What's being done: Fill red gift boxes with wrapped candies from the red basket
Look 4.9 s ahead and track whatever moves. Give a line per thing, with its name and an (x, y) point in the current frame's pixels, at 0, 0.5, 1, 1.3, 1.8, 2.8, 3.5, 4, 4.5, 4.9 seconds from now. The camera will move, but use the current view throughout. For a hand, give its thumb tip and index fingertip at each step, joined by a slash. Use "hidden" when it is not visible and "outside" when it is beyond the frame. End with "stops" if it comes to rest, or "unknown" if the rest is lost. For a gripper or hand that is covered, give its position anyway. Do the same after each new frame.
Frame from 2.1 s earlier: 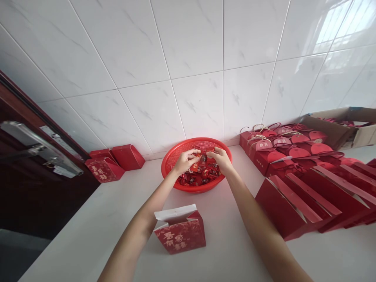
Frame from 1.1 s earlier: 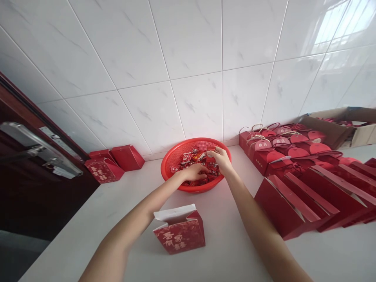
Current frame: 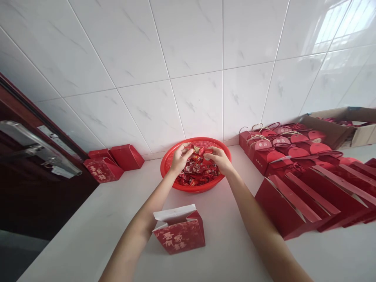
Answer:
handful of red wrapped candies: (207, 156) (205, 159) (205, 159) (205, 156) (204, 155) (215, 150) (214, 153) (214, 154) stops
left hand: (194, 149)/(192, 145) (199, 155)/(197, 149) (198, 156)/(195, 152) (199, 156)/(198, 153) (202, 161)/(200, 156) (187, 177)/(187, 169) (195, 167)/(194, 162) (194, 157)/(197, 152) (197, 164)/(200, 160) (196, 170)/(201, 167)
right hand: (203, 155)/(205, 153) (200, 160)/(200, 157) (200, 160)/(201, 159) (203, 153)/(204, 152) (200, 156)/(203, 153) (212, 144)/(216, 145) (211, 145)/(213, 147) stops

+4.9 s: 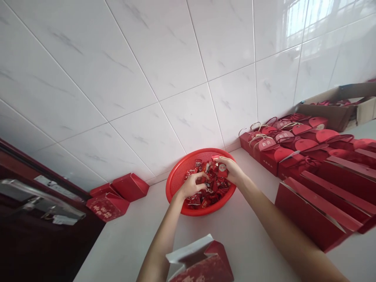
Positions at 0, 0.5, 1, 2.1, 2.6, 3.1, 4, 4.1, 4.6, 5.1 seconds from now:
handful of red wrapped candies: (220, 168) (220, 168) (211, 168) (219, 169) (217, 169) (210, 170) (211, 176) (211, 176) (213, 174) (208, 175)
left hand: (205, 187)/(209, 181) (205, 174)/(206, 177) (206, 171)/(206, 171) (196, 187)/(196, 187) (201, 168)/(197, 162) (200, 173)/(202, 169) (209, 175)/(207, 171) (209, 176)/(208, 172) (215, 182)/(216, 180) (207, 173)/(208, 169)
right hand: (214, 159)/(214, 159) (216, 167)/(217, 163) (218, 171)/(209, 162) (218, 165)/(216, 160) (215, 167)/(215, 161) (206, 164)/(208, 164) (206, 166)/(205, 168) (207, 166)/(205, 168) (210, 157)/(205, 157) unknown

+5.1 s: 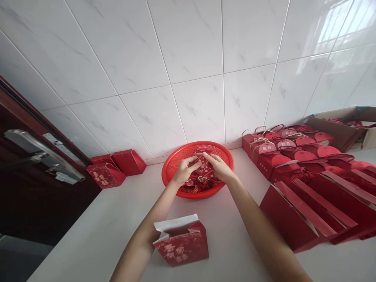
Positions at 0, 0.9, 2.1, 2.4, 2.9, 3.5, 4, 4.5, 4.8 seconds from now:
red gift box with gold characters: (182, 244) (182, 244) (182, 244) (182, 244) (184, 245) (193, 233) (198, 223) stops
handful of red wrapped candies: (204, 164) (211, 158) (203, 159) (196, 168) (189, 185) (185, 188) (190, 195) (188, 188) (186, 192)
left hand: (203, 163)/(205, 159) (195, 162)/(196, 161) (194, 168)/(186, 167) (189, 185)/(189, 176) (167, 226)/(174, 229) (180, 232)/(184, 209) (187, 218)/(189, 196) (186, 219)/(188, 200) (186, 219)/(188, 201)

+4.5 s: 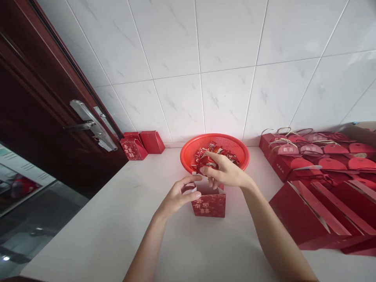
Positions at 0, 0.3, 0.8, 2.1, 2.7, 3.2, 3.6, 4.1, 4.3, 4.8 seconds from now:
red gift box with gold characters: (209, 201) (209, 200) (208, 199) (193, 200) (200, 204) (202, 206) (207, 200) (220, 202) (225, 197) (250, 249)
left hand: (200, 192)/(203, 179) (201, 193)/(202, 180) (200, 192)/(202, 179) (179, 177)/(182, 179) (185, 180)/(184, 175) (186, 184)/(185, 180) (189, 181)/(190, 179) (195, 183)/(195, 178) (208, 190)/(206, 180) (228, 247)/(233, 216)
right hand: (200, 170)/(199, 165) (201, 172)/(204, 173) (201, 164)/(207, 167) (197, 178)/(195, 175) (201, 174)/(203, 175) (201, 177)/(206, 181) (206, 178)/(210, 183) (215, 184)/(222, 188) (226, 178)/(234, 186) (275, 255)/(280, 261)

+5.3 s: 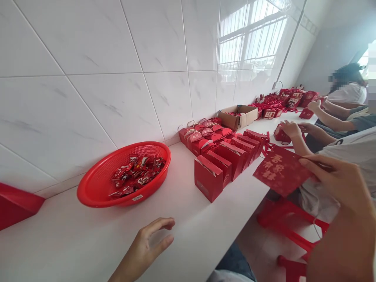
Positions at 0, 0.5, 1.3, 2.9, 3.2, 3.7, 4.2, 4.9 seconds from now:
red gift box with gold characters: (282, 170) (272, 156) (253, 164) (253, 164) (253, 164) (253, 164) hidden hidden
red gift box with gold characters: outside outside outside hidden (72, 267) (136, 231) (133, 231) (135, 227)
left hand: (173, 236)/(175, 223) (170, 234)/(172, 222) (162, 234)/(167, 224) unknown
right hand: (299, 159)/(298, 162) (282, 147)/(281, 148) (210, 225)/(204, 224) (167, 249)/(160, 258) (150, 248)/(144, 233) (152, 221)/(154, 220) (149, 218)/(149, 202) (160, 202)/(156, 198)

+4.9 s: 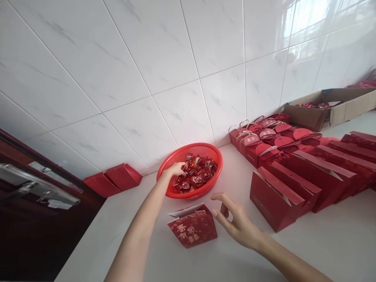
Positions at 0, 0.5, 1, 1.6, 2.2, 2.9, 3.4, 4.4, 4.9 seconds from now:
bunch of red candy packets with printed labels: hidden hidden (190, 172) (219, 190) (224, 204) (223, 203) (221, 203) (219, 197) (220, 197)
left hand: (184, 176)/(188, 169) (183, 176)/(185, 171) (196, 176)/(191, 176) (215, 187)/(218, 188) (200, 163)/(200, 164) (205, 170)/(204, 165) (204, 155)/(205, 156) (213, 175)/(217, 173) (197, 181)/(205, 174)
right hand: (214, 210)/(210, 202) (213, 208)/(209, 204) (213, 208)/(209, 206) (218, 198)/(216, 198) (221, 203)/(223, 204) (220, 202)/(221, 203) (219, 202)/(221, 203) (223, 190)/(222, 195) (224, 190)/(219, 191)

